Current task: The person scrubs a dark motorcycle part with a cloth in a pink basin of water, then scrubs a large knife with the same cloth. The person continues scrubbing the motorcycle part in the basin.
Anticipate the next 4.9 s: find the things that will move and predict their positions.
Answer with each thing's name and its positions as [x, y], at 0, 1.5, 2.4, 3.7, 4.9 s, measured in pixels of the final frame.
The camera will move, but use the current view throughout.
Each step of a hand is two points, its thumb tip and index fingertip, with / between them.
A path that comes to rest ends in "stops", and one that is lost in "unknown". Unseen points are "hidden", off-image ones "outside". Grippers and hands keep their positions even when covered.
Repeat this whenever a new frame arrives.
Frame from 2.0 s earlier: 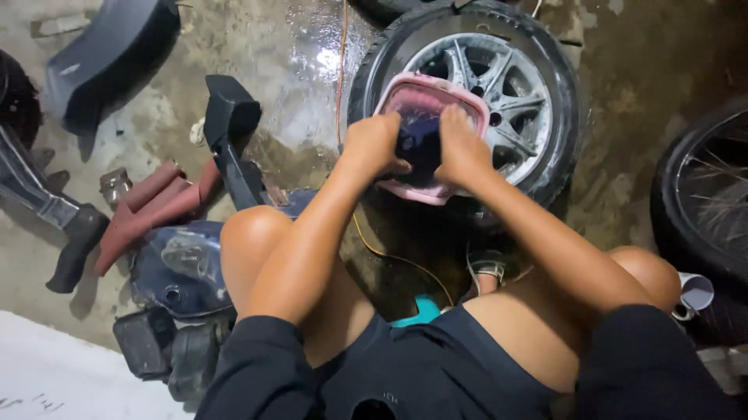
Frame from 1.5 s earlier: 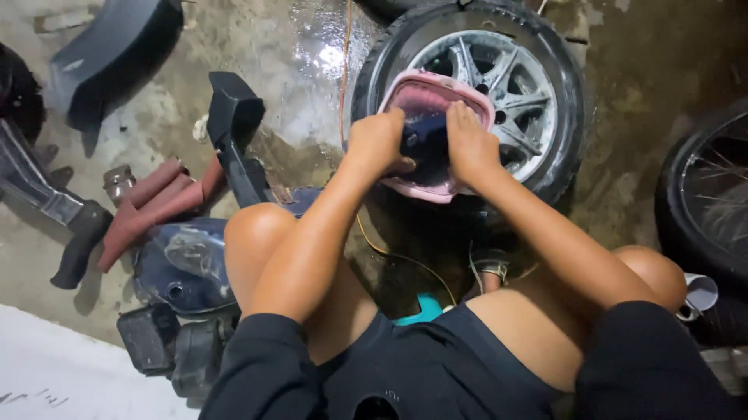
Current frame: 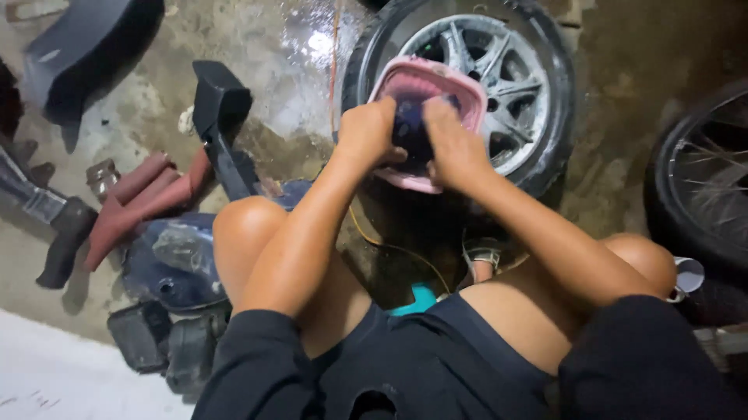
small grey scrubbing cloth: [442, 103] [426, 109] hidden [428, 99] [416, 106]
right hand: [438, 163]/[429, 109] [406, 175]/[416, 114] [426, 163]/[446, 100] [422, 152]/[419, 103] [409, 168]/[406, 114]

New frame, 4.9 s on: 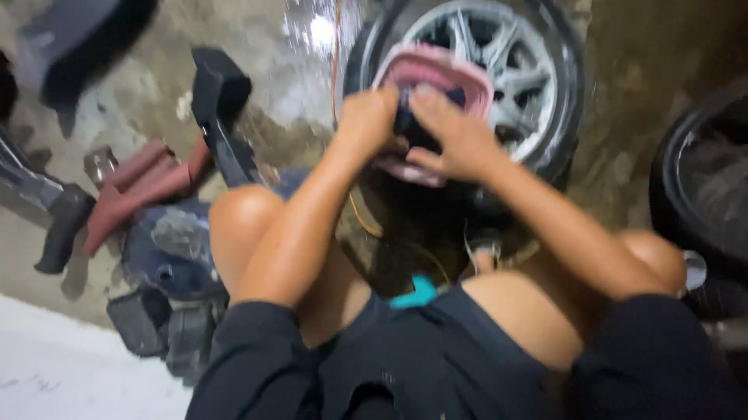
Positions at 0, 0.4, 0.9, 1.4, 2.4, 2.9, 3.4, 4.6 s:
left hand: [400, 143]/[388, 103] [402, 145]/[388, 105] [404, 146]/[396, 80] [404, 148]/[389, 99] [402, 148]/[387, 103] [402, 145]/[385, 96] [403, 147]/[386, 91] [405, 145]/[384, 101]
right hand: [412, 157]/[411, 101] [411, 156]/[408, 99] [433, 137]/[425, 83] [441, 137]/[419, 87] [432, 131]/[404, 98] [436, 147]/[410, 103] [443, 152]/[411, 107] [445, 158]/[412, 107]

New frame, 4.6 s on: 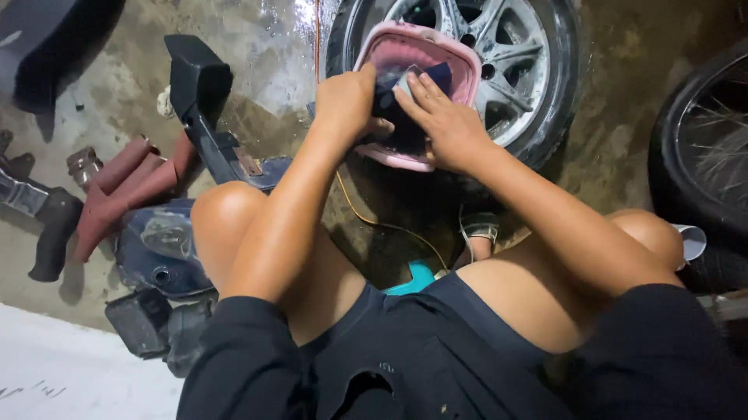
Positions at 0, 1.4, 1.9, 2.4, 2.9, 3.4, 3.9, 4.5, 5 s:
small grey scrubbing cloth: [408, 83] [418, 77] [413, 78] [406, 81] [406, 78] [402, 74] [417, 80] [424, 72] [429, 65]
right hand: [433, 143]/[396, 91] [428, 144]/[408, 76] [427, 143]/[401, 77] [428, 149]/[395, 85] [437, 137]/[394, 85] [434, 135]/[392, 79] [449, 121]/[410, 81] [440, 130]/[418, 69] [438, 109]/[424, 63]

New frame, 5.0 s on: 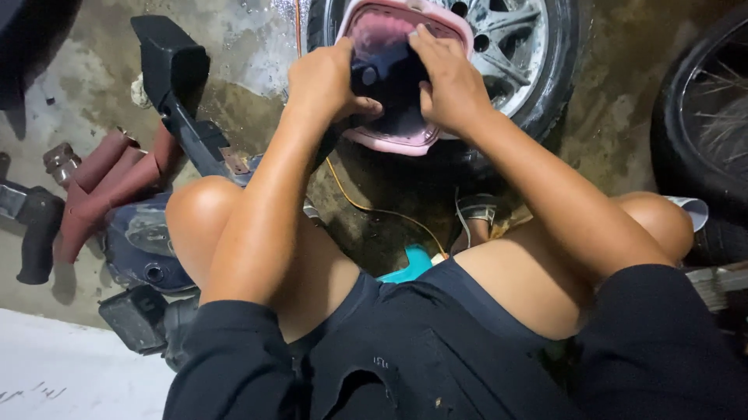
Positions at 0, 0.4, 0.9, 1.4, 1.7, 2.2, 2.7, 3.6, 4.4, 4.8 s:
dark blue motorcycle part: [386, 82] [384, 82] [380, 85] [375, 87] [377, 92] [379, 86] [375, 88] [372, 82] [379, 83] [370, 81]
small grey scrubbing cloth: [416, 39] [411, 49] [407, 46] [411, 56] [409, 52] [408, 45] [405, 50] [404, 58] [421, 41] [399, 59]
right hand: [428, 87]/[411, 36] [429, 118]/[398, 43] [416, 99]/[389, 43] [404, 107]/[386, 52] [406, 101]/[384, 46] [402, 91]/[389, 41] [392, 94]/[388, 47] [396, 101]/[389, 59] [420, 125]/[399, 35] [398, 105]/[389, 62]

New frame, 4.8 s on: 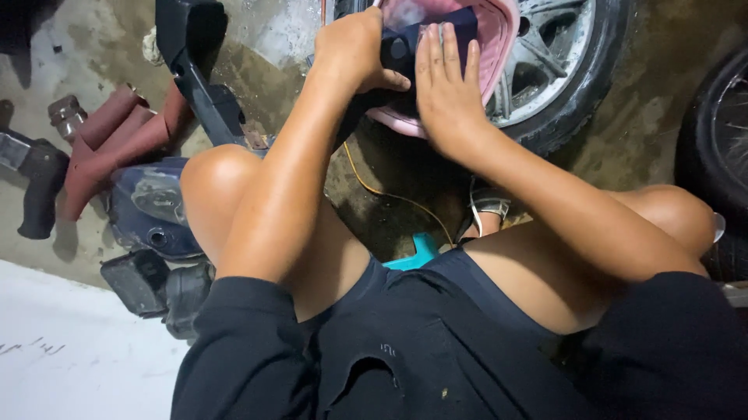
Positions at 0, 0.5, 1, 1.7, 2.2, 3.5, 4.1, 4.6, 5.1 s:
dark blue motorcycle part: [401, 57] [396, 55] [397, 59] [401, 67] [408, 62] [408, 74] [406, 70] [409, 72] [412, 74]
left hand: [408, 87]/[375, 28] [407, 87]/[375, 25] [408, 91]/[378, 22] [407, 95]/[371, 42] [405, 90]/[369, 30] [400, 98]/[381, 44] [397, 92]/[375, 33] [405, 99]/[384, 34] [408, 101]/[385, 43]
right hand: [429, 85]/[424, 37] [380, 110]/[418, 31] [422, 86]/[416, 37] [422, 67]/[415, 21] [454, 46]/outside [451, 88]/[418, 44] [448, 81]/[414, 40] [444, 71]/[413, 29] [439, 62]/[416, 22]

